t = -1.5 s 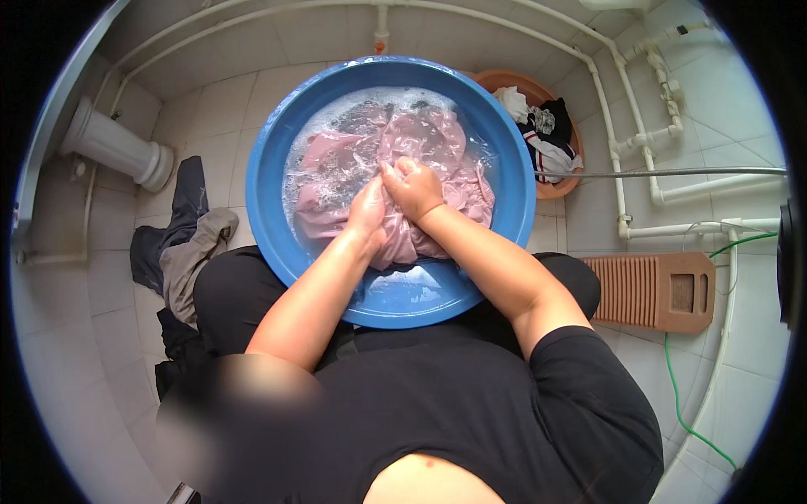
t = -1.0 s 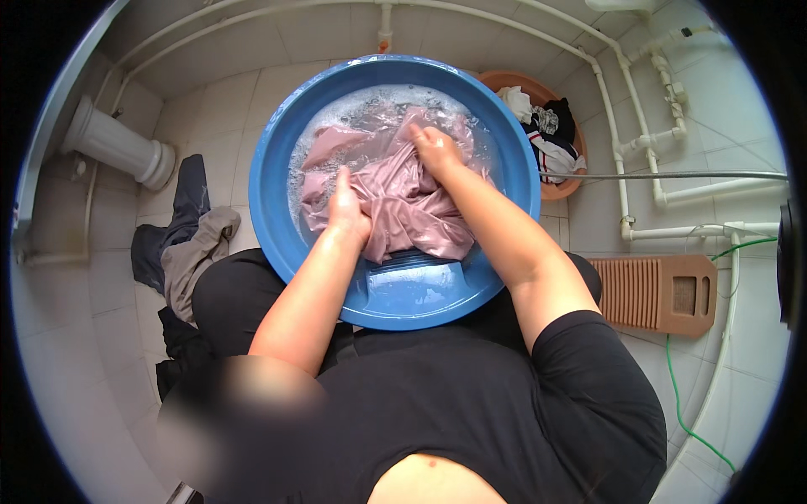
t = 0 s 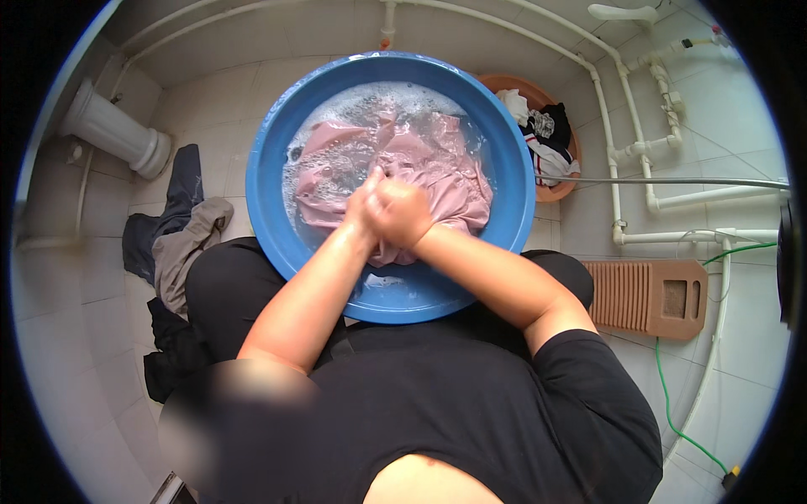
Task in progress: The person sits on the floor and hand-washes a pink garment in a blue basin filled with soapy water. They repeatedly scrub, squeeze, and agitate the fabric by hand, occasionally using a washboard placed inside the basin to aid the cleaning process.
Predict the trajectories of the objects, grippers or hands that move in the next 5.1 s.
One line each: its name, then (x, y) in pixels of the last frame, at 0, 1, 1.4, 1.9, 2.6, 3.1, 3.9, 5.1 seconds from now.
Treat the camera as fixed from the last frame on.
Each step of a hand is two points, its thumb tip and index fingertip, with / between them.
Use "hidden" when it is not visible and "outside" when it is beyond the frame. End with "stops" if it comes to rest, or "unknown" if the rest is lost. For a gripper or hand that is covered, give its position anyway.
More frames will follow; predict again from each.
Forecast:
pink garment: (403, 179) (400, 192) (421, 190) (406, 203) (446, 205) (444, 203) (430, 193) (418, 194)
left hand: (371, 177)/(390, 183) (429, 261)/(432, 258) (390, 253)/(370, 224) (377, 210)/(366, 204) (399, 221)/(410, 182) (437, 170)/(442, 159) (382, 216)/(389, 200) (346, 180)/(371, 178)
right hand: (364, 199)/(379, 203) (419, 182)/(422, 162) (511, 116)/(499, 125) (457, 184)/(451, 169) (623, 239)/(614, 231) (513, 344)/(511, 346) (491, 338)/(498, 331) (643, 316)/(635, 308)

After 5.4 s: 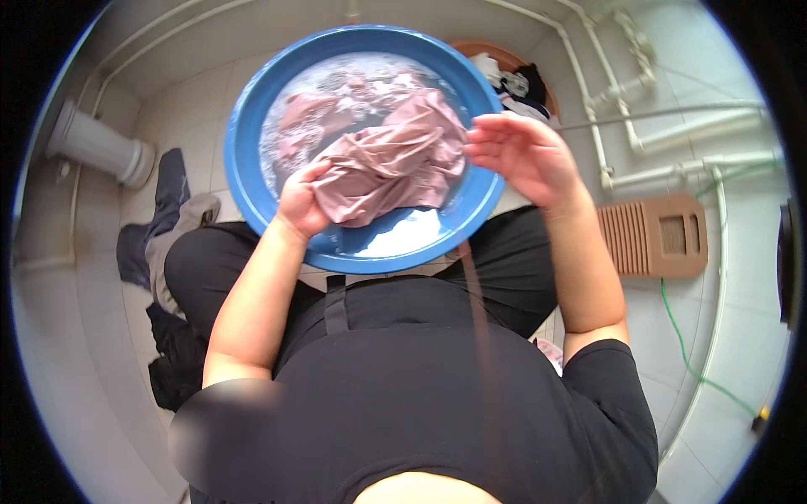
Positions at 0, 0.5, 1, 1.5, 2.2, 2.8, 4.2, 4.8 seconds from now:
pink garment: (381, 157) (359, 157) (361, 149) (374, 150) (406, 137) (406, 151) (401, 142) (406, 136)
left hand: (327, 159)/(352, 148) (320, 153)/(350, 139) (307, 152)/(344, 138) (340, 123)/(356, 116) (359, 124)/(381, 129) (407, 139)/(428, 155) (369, 124)/(391, 132) (371, 116)/(386, 135)
right hand: (516, 115)/(481, 121) (354, 146)/(347, 144) (363, 182)/(352, 148) (401, 125)/(389, 105) (367, 142)/(371, 148) (388, 121)/(393, 132) (371, 141)/(377, 151) (390, 119)/(384, 129)

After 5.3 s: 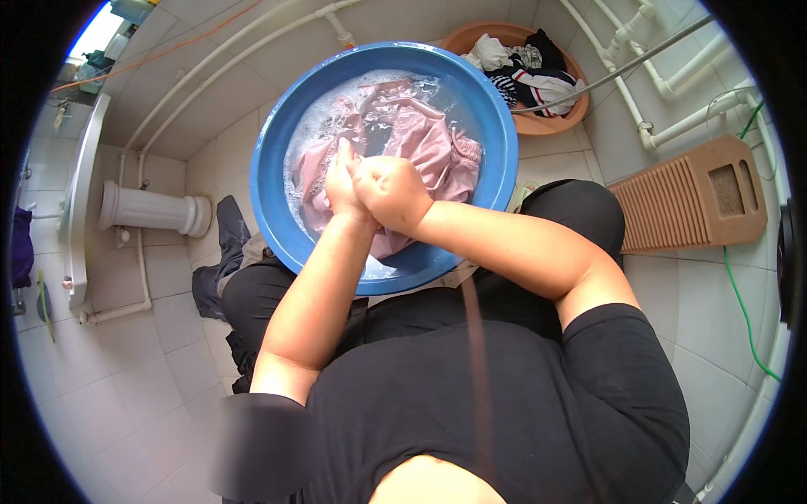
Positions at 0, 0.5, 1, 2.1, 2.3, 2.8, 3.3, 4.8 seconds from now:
pink garment: (397, 154) (401, 154) (398, 155) (378, 182) (378, 182) (405, 157) (394, 159) (387, 150)
left hand: (343, 145)/(357, 156) (337, 148)/(348, 160) (346, 145)/(364, 163) (327, 195)/(325, 177) (295, 153)/(330, 140) (360, 133)/(376, 140) (372, 165)/(396, 165) (355, 136)/(363, 152)
right hand: (352, 174)/(357, 184) (354, 180)/(360, 187) (365, 153)/(365, 168) (422, 123)/(421, 105) (412, 147)/(412, 141) (359, 159)/(363, 167) (355, 205)/(364, 203) (352, 162)/(364, 168)

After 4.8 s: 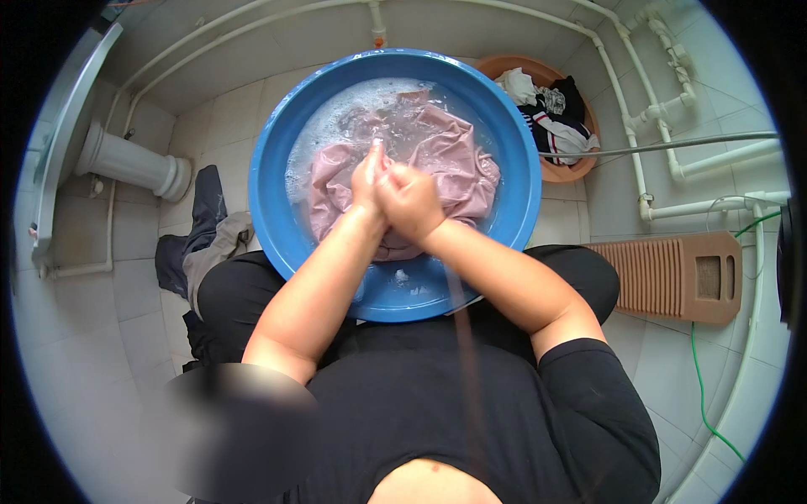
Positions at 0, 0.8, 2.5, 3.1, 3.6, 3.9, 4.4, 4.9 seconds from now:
pink garment: (411, 170) (422, 177) (427, 194) (423, 203) (438, 201) (422, 204) (419, 196) (426, 184)
left hand: (377, 145)/(383, 164) (383, 167)/(390, 185) (424, 228)/(430, 228) (367, 185)/(378, 184) (405, 214)/(405, 215) (378, 173)/(389, 176) (376, 159)/(389, 153) (393, 168)/(415, 172)
right hand: (376, 177)/(384, 184) (380, 208)/(391, 214) (442, 206)/(441, 212) (483, 176)/(461, 173) (499, 164)/(481, 159) (481, 177)/(479, 171) (456, 174)/(456, 158) (384, 209)/(394, 213)

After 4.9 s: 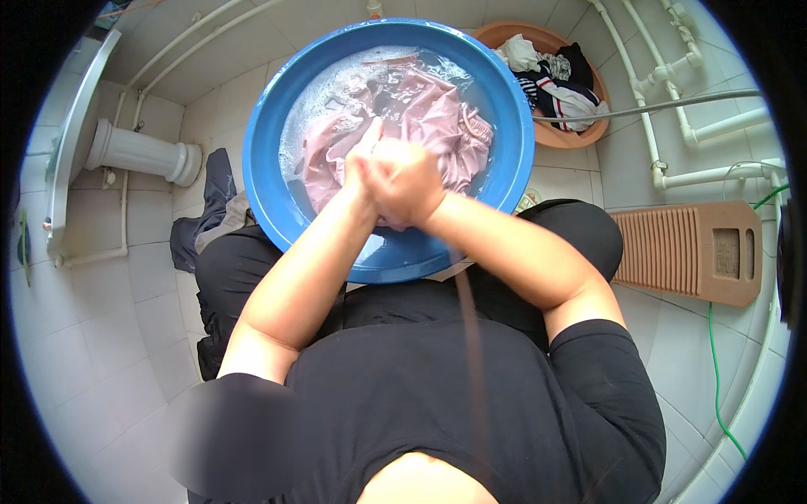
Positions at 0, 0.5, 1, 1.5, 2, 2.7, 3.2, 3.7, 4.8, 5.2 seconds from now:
pink garment: (406, 141) (407, 140) (395, 156) (396, 145) (394, 141) (389, 145) (383, 129) (397, 124) (425, 128) (431, 127)
left hand: (374, 129)/(397, 131) (382, 136)/(402, 139) (336, 111)/(367, 111) (380, 150)/(370, 127) (367, 152)/(367, 148) (344, 145)/(321, 119) (317, 130)/(338, 116) (338, 120)/(371, 116) (374, 145)/(395, 141) (306, 123)/(342, 119)
right hand: (359, 166)/(372, 171) (374, 157)/(385, 165) (432, 95)/(429, 111) (408, 130)/(415, 108) (409, 115)/(429, 114) (424, 164)/(416, 140) (372, 157)/(380, 114) (371, 144)/(366, 125) (368, 147)/(380, 155) (403, 179)/(421, 176)

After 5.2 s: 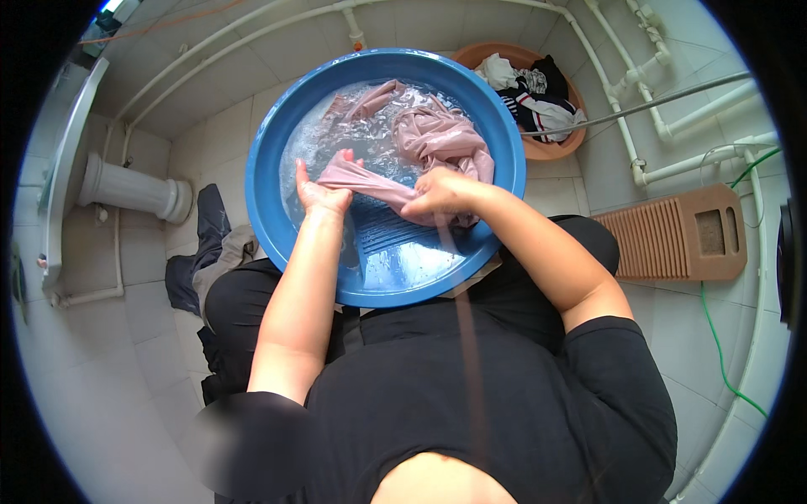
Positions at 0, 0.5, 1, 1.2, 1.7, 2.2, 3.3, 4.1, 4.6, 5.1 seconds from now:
pink garment: (426, 154) (431, 164) (438, 152) (435, 160) (433, 156) (403, 149) (434, 149) (432, 163) (429, 156) (416, 148)
left hand: (305, 156)/(339, 150) (358, 152)/(372, 159) (387, 158)/(397, 161) (370, 157)/(382, 164) (381, 161)/(391, 172) (322, 181)/(316, 182) (375, 151)/(396, 154) (374, 167)/(389, 169) (387, 163)/(411, 161) (330, 155)/(343, 146)
right hand: (406, 205)/(421, 201) (363, 216)/(369, 204) (404, 153)/(404, 163) (379, 180)/(380, 187) (393, 163)/(395, 172) (408, 160)/(412, 150) (388, 158)/(393, 168) (370, 192)/(377, 195) (391, 160)/(398, 165) (410, 156)/(409, 148)

